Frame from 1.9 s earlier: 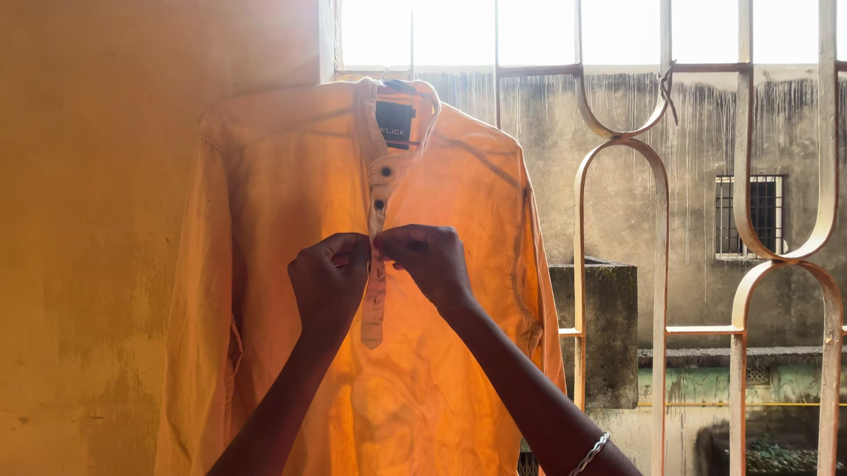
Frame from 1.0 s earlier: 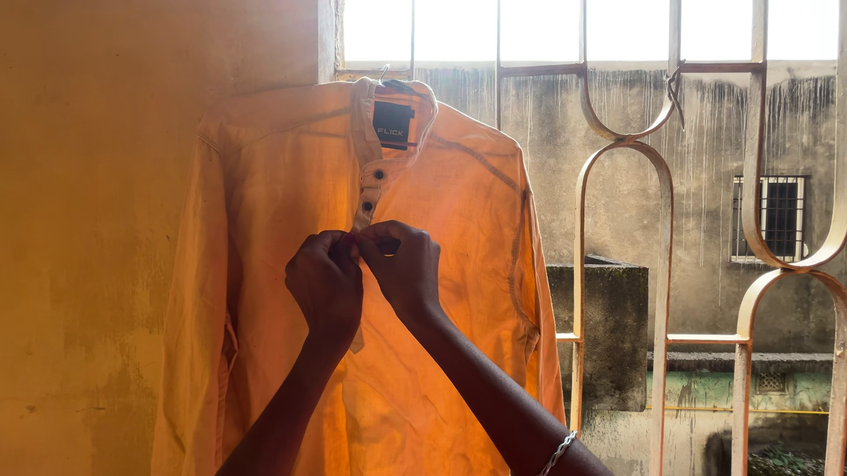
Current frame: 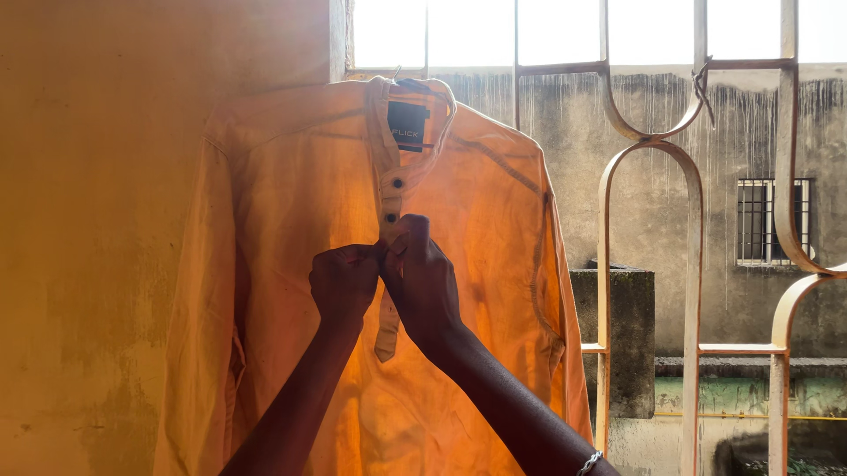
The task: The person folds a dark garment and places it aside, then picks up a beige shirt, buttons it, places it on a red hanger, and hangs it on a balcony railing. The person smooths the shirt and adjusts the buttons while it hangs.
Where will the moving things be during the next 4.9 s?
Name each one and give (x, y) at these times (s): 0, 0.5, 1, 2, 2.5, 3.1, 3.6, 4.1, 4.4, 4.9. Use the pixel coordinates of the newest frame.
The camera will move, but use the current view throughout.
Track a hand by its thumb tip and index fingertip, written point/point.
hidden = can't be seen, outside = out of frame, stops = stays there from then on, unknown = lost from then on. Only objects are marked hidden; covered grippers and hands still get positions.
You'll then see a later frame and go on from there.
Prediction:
left hand: (382, 243)/(377, 254) (384, 250)/(383, 254) (387, 250)/(380, 257) (379, 256)/(369, 249) (382, 259)/(385, 257) (388, 254)/(386, 250) (388, 284)/(389, 268) (406, 275)/(401, 272) (396, 273)/(390, 277) (385, 277)/(380, 285)
right hand: (381, 251)/(403, 234) (392, 258)/(412, 236) (390, 262)/(404, 232) (390, 255)/(394, 244) (395, 256)/(412, 233) (402, 253)/(407, 236) (395, 276)/(427, 270) (411, 274)/(419, 264) (407, 286)/(411, 272) (409, 285)/(412, 279)

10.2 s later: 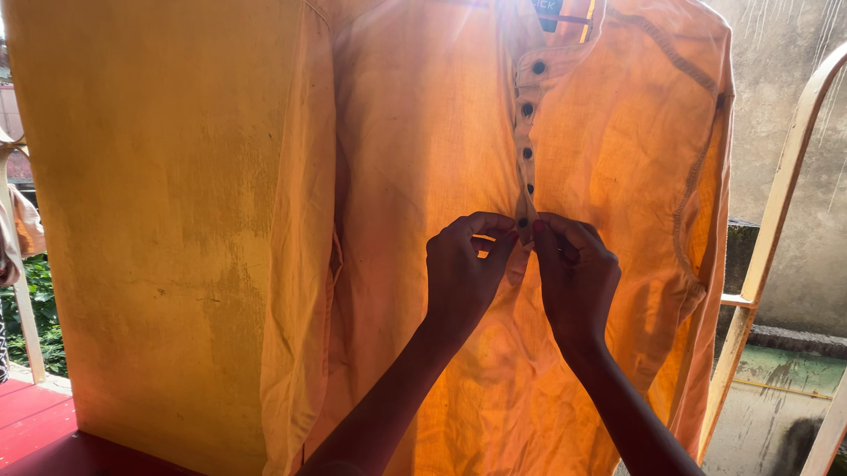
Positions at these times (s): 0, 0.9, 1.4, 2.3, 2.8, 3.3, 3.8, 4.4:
left hand: (513, 229)/(512, 221) (522, 222)/(510, 211) (522, 231)/(515, 232) (514, 231)/(501, 242) (508, 232)/(503, 243) (500, 233)/(503, 225) (524, 229)/(513, 235) (500, 222)/(506, 235)
right hand: (538, 227)/(538, 220) (540, 230)/(540, 219) (538, 228)/(532, 222) (533, 241)/(537, 234) (521, 246)/(526, 238) (520, 241)/(522, 227) (520, 246)/(527, 225) (518, 242)/(539, 211)

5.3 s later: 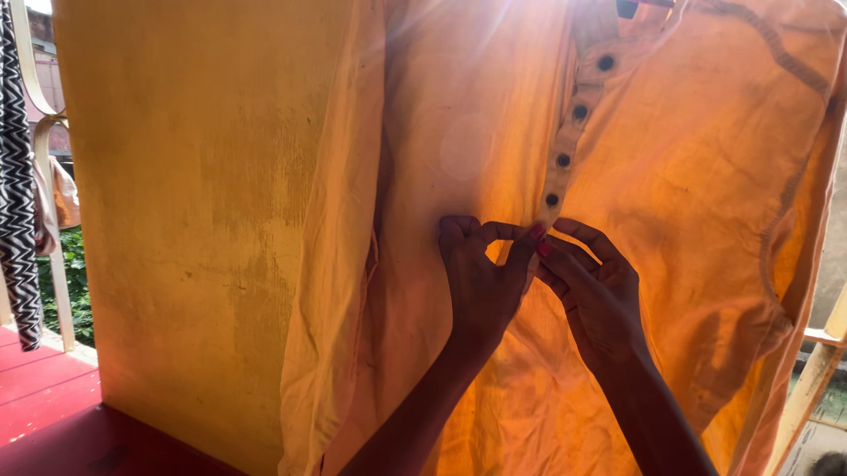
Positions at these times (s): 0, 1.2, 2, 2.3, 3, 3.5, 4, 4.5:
beige long-sleeved shirt: (552, 286) (538, 272) (533, 294) (523, 305) (510, 322) (494, 336) (509, 339) (516, 358)
left hand: (536, 234)/(522, 243) (432, 395)/(409, 341) (387, 442)/(341, 405) (340, 463)/(319, 434) outside outside outside outside
right hand: (556, 250)/(560, 224) (490, 457)/(503, 427) outside outside outside outside outside outside

